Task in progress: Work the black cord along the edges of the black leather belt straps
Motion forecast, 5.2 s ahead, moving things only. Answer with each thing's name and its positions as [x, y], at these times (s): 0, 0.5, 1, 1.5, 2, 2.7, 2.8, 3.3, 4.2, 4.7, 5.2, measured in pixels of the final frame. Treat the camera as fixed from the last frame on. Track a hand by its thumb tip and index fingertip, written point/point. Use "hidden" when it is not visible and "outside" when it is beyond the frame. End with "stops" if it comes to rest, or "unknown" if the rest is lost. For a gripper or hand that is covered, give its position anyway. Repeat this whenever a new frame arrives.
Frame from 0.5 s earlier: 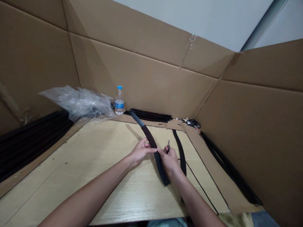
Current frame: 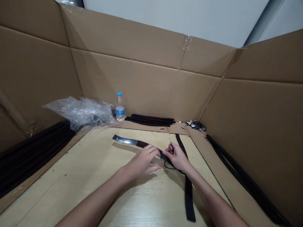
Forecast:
black leather strap with cord wrapping: [152, 148] [146, 162] [146, 166] [142, 165] stops
thread snips: [172, 148] [167, 153] [175, 149] [165, 159] [164, 160] [164, 160] [164, 160] [163, 160] [163, 160] [162, 160] [161, 160]
thin black cord: [169, 168] [181, 174] [167, 163] [167, 155] stops
left hand: [160, 170]/[160, 160] [160, 169]/[158, 164] [160, 171]/[157, 167] [156, 167]/[154, 165] [156, 165]/[153, 164] [156, 165]/[153, 163] [156, 165]/[153, 163] [156, 165]/[153, 164] [156, 165]/[153, 163] [156, 166]/[155, 159] [156, 166]/[156, 158]
right hand: [161, 152]/[170, 151] [160, 160]/[166, 157] [168, 150]/[172, 155] [165, 161]/[164, 160] [165, 162]/[163, 160] [164, 162]/[163, 161] [164, 162]/[163, 160] [164, 162]/[161, 159] [164, 161]/[161, 159] [162, 161]/[159, 158] [161, 162]/[158, 159]

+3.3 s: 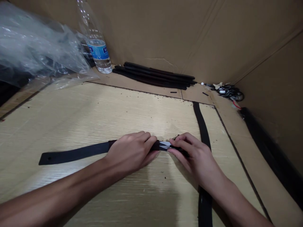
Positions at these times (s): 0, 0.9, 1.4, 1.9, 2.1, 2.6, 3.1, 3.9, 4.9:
black leather strap with cord wrapping: [132, 147] [132, 147] [132, 147] [133, 145] [134, 146] [134, 145] [135, 145] [134, 146] [139, 148]
thread snips: [170, 146] [170, 146] [168, 146] [166, 147] [173, 144] [169, 146] [166, 147] [166, 148] [180, 139]
left hand: [157, 151]/[153, 145] [158, 151]/[154, 145] [157, 151]/[156, 139] [157, 151]/[158, 139] [158, 151]/[157, 138] [158, 151]/[158, 138] [159, 152]/[159, 138] [158, 152]/[158, 139] [161, 157]/[162, 149]
right hand: [171, 149]/[167, 143] [172, 149]/[168, 143] [168, 148]/[164, 142] [167, 150]/[162, 143] [171, 149]/[166, 142] [171, 150]/[166, 143] [166, 151]/[161, 142] [168, 153]/[160, 143] [174, 140]/[172, 134]

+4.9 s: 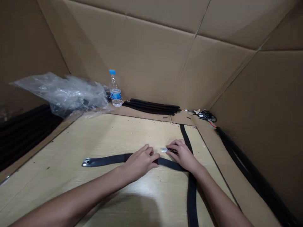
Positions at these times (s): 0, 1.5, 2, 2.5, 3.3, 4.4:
left hand: [158, 165]/[158, 159] [206, 183]/[188, 158] unknown

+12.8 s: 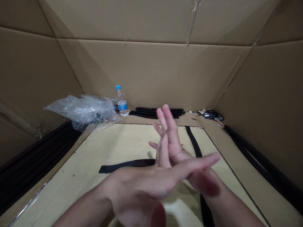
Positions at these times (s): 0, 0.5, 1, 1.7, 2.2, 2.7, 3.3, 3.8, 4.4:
black leather strap with cord wrapping: [148, 163] [148, 163] [148, 163] [154, 163] [159, 163] [158, 142] [166, 128] [162, 115] [161, 110]
right hand: [209, 185]/[166, 110] [160, 215]/[140, 128] unknown

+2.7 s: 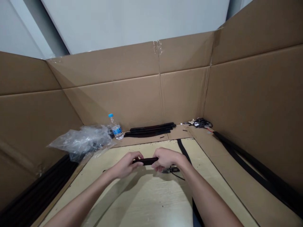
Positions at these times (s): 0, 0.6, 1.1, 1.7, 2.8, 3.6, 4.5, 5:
black leather strap with cord wrapping: [146, 161] [155, 146] [153, 133] [152, 127] stops
black leather strap: [187, 158] [187, 158] [187, 158] [187, 158] [187, 158] [187, 158] [191, 188] [191, 188]
thread snips: [171, 170] [171, 170] [171, 170] [171, 170] [171, 170] [171, 170] [172, 171] [165, 154]
left hand: [143, 162]/[142, 164] [149, 145]/[150, 146] [151, 130]/[152, 131] [153, 126]/[154, 128] unknown
right hand: [153, 168]/[155, 171] [163, 153]/[165, 147] [170, 153]/[175, 142] [172, 156]/[174, 150] [208, 194]/[211, 204] outside [190, 189]/[191, 178] [190, 189]/[192, 182]

